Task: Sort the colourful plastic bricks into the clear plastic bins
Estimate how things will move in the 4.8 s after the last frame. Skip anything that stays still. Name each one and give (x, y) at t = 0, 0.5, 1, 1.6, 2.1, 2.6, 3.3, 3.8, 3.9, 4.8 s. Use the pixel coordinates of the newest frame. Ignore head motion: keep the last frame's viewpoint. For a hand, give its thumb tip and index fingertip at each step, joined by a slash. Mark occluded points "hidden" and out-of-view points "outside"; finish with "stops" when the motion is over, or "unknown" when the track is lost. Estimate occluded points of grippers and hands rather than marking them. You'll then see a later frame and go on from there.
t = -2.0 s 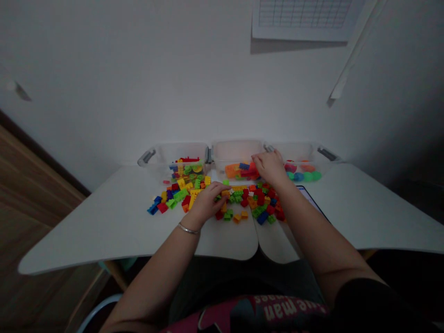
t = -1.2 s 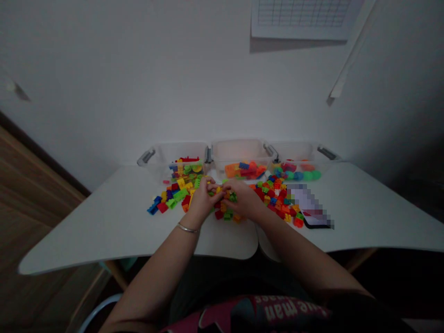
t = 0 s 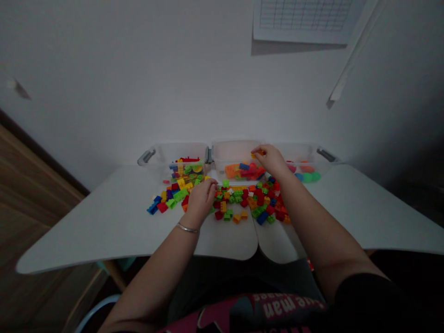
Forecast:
yellow brick: (254, 155) (254, 160) (254, 165) (254, 165) (254, 165) hidden hidden hidden hidden hidden
small yellow-orange brick: hidden hidden hidden hidden (235, 185) (261, 151) (250, 160) (243, 166) stops
right hand: (256, 154)/(252, 153) (253, 154)/(253, 161) (234, 178)/(231, 179) (227, 199)/(225, 194) (233, 189)/(227, 184) (262, 151)/(253, 148) (244, 156)/(249, 164) (248, 151)/(244, 157) (248, 154)/(242, 158) (231, 192)/(234, 187)

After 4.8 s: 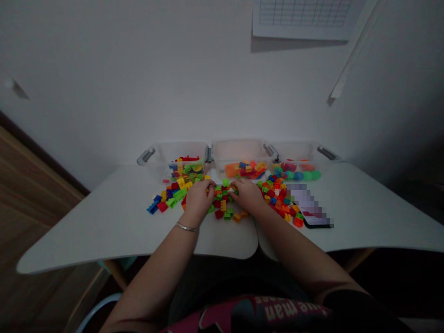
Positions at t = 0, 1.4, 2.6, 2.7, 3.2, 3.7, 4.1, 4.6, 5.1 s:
small white brick: (231, 190) (260, 151) (246, 171) (246, 171) hidden hidden hidden hidden hidden
lime green square brick: (225, 182) (225, 182) (225, 182) (225, 182) (227, 186) (226, 185) (231, 184) (241, 169) (240, 153)
left hand: (212, 187)/(214, 187) (210, 187)/(214, 188) (225, 195)/(226, 190) (226, 195)/(227, 190) (226, 199)/(229, 192) (223, 197)/(228, 191) (223, 199)/(232, 191) (220, 192)/(226, 192) (215, 190)/(220, 188)
right hand: (229, 192)/(232, 187) (257, 151)/(254, 148) (260, 148)/(251, 149) (256, 153)/(247, 155) (229, 190)/(227, 183) (228, 188)/(227, 181) (230, 186)/(229, 180) (242, 174)/(237, 164) (244, 157)/(234, 150)

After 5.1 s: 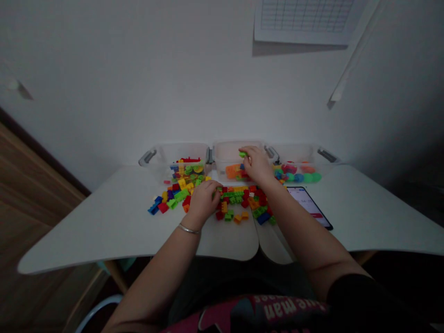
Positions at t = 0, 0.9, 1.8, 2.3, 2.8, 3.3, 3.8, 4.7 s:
lime green square brick: (243, 154) (239, 171) stops
lime green brick: (227, 200) (227, 200) (227, 200) (228, 195) (227, 194) (228, 196) (228, 191) (254, 154)
left hand: (217, 191)/(222, 189) (221, 194)/(222, 196) (219, 193)/(220, 196) (222, 194)/(222, 195) (222, 194)/(222, 195) (223, 195)/(227, 190) (226, 196)/(228, 189) (217, 190)/(220, 186)
right hand: (247, 158)/(237, 151) (235, 157)/(233, 158) (233, 196)/(231, 193) (232, 194)/(231, 194) (231, 198)/(231, 196) (234, 196)/(230, 197) (234, 192)/(231, 194) (260, 155)/(253, 154)

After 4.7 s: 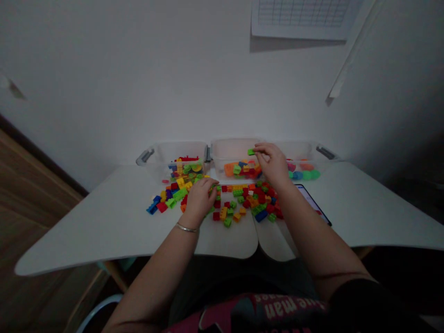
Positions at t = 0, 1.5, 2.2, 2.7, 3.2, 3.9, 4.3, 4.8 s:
lime green brick: (251, 152) (257, 165) (257, 165) (257, 165) (257, 165) (257, 165) hidden hidden
lime green brick: (237, 193) (237, 194) (231, 195) (232, 192) (226, 192) (225, 193) (249, 159) (254, 166)
left hand: (215, 189)/(218, 185) (220, 194)/(221, 196) (221, 195)/(224, 196) (222, 195)/(225, 191) (226, 197)/(229, 188) (225, 195)/(225, 191) (220, 191)/(223, 187) (220, 192)/(224, 193)
right hand: (258, 153)/(250, 152) (238, 189)/(237, 189) (232, 197)/(231, 192) (234, 195)/(232, 190) (228, 193)/(225, 189) (229, 196)/(227, 192) (255, 159)/(250, 158) (256, 155)/(255, 159)

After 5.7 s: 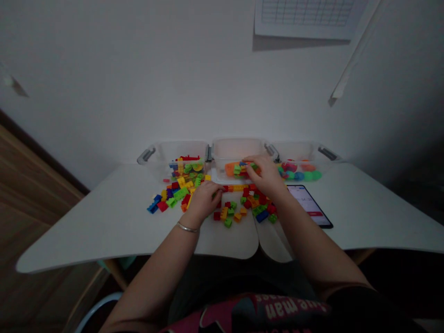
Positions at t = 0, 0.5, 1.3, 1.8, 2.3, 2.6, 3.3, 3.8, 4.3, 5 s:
small green brick: (234, 205) (234, 202) (235, 193) (257, 158) (247, 160) (246, 165) (246, 165) (246, 165) (246, 165) hidden
small red brick: (228, 204) (228, 204) (228, 204) (228, 204) (228, 204) (228, 204) (228, 204) (228, 204) (235, 197) (254, 154)
right hand: (246, 167)/(241, 163) (235, 206)/(227, 202) (234, 196)/(229, 189) (253, 158)/(253, 156) (249, 152)/(248, 158) (245, 154)/(248, 163) (239, 176)/(234, 178) (234, 204)/(225, 205) (235, 200)/(233, 198) (254, 157)/(249, 152)

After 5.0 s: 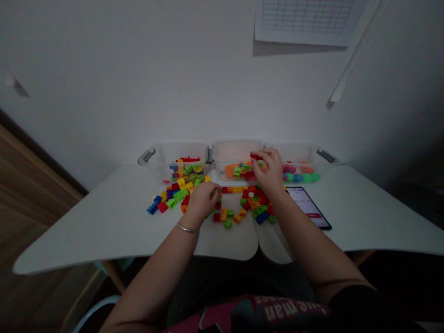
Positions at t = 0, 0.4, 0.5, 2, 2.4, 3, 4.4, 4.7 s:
small red brick: (255, 156) (241, 160) hidden (239, 168) stops
lime green brick: (230, 214) (230, 214) (230, 214) (231, 211) (232, 204) (261, 155) (258, 167) (258, 167)
right hand: (254, 159)/(249, 154) (236, 158)/(236, 162) (233, 160)/(237, 165) (229, 216)/(225, 209) (231, 208)/(227, 204) (264, 158)/(258, 154) (246, 177)/(240, 178) (242, 198)/(236, 196)

